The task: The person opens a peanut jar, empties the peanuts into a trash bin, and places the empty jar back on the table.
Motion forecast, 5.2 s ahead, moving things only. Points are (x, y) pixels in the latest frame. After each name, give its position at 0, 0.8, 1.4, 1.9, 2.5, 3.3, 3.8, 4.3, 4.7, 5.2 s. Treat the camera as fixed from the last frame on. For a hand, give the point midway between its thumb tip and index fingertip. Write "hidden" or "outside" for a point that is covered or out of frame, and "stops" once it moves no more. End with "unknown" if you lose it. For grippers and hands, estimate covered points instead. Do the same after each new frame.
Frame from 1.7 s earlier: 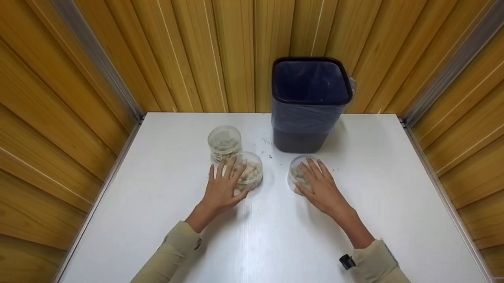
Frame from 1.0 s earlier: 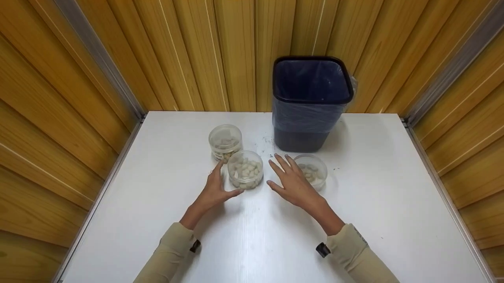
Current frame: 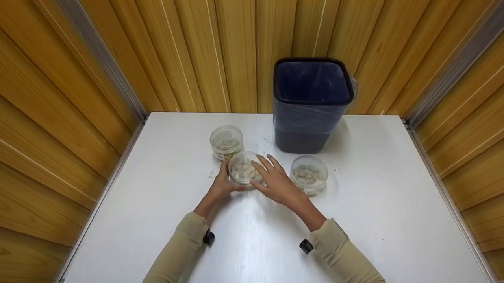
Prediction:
clear plastic peanut jar: (246, 172) (248, 173) (250, 173) (250, 172) (258, 170) (280, 163) (286, 159) stops
clear round jar lid: (246, 167) (249, 168) (250, 168) (251, 167) (261, 166) (287, 162) (296, 158) (292, 162) (291, 161) (296, 161)
left hand: (243, 175) (246, 175) (250, 175) (251, 174) (260, 174) (287, 166) (296, 164) stops

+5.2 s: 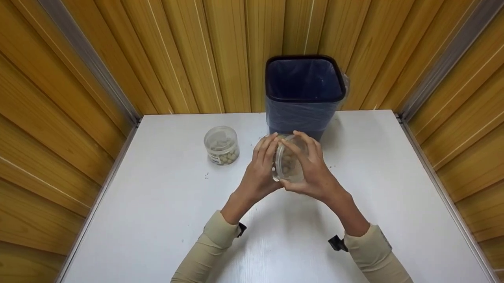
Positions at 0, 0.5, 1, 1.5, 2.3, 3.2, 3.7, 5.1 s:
clear plastic peanut jar: (280, 160) (277, 159) (273, 159) (270, 155) (273, 157) (269, 156) (263, 155) (238, 154)
clear round jar lid: (291, 159) (289, 158) (281, 158) (283, 154) (286, 156) (285, 157) (293, 157) (256, 180)
left hand: (289, 164) (285, 160) (280, 162) (277, 155) (279, 158) (276, 160) (264, 159) (238, 160)
right hand: (286, 164) (284, 159) (278, 166) (282, 150) (283, 150) (279, 160) (287, 155) (262, 181)

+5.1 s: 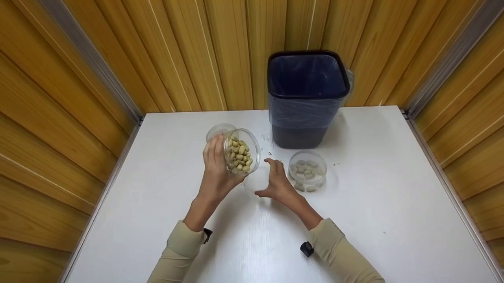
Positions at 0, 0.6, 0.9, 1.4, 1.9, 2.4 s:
clear plastic peanut jar: (239, 153) (239, 155) (241, 154) (250, 153) stops
right hand: (264, 179) (267, 181) (266, 176) (298, 138) (338, 113) (357, 96)

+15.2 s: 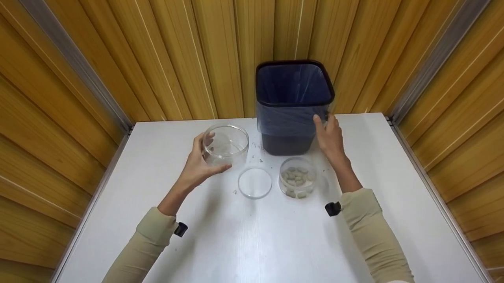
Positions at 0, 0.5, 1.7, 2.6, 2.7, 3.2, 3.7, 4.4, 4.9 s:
clear plastic peanut jar: (224, 146) (217, 167) (216, 180) stops
left hand: (225, 151) (217, 174) (216, 187) (216, 184) (217, 183) (218, 176) (242, 176) (277, 182) (291, 180)
right hand: (327, 116) (311, 139) (268, 180) (270, 177) (269, 177) (269, 175) (275, 170) (296, 158) (309, 155)

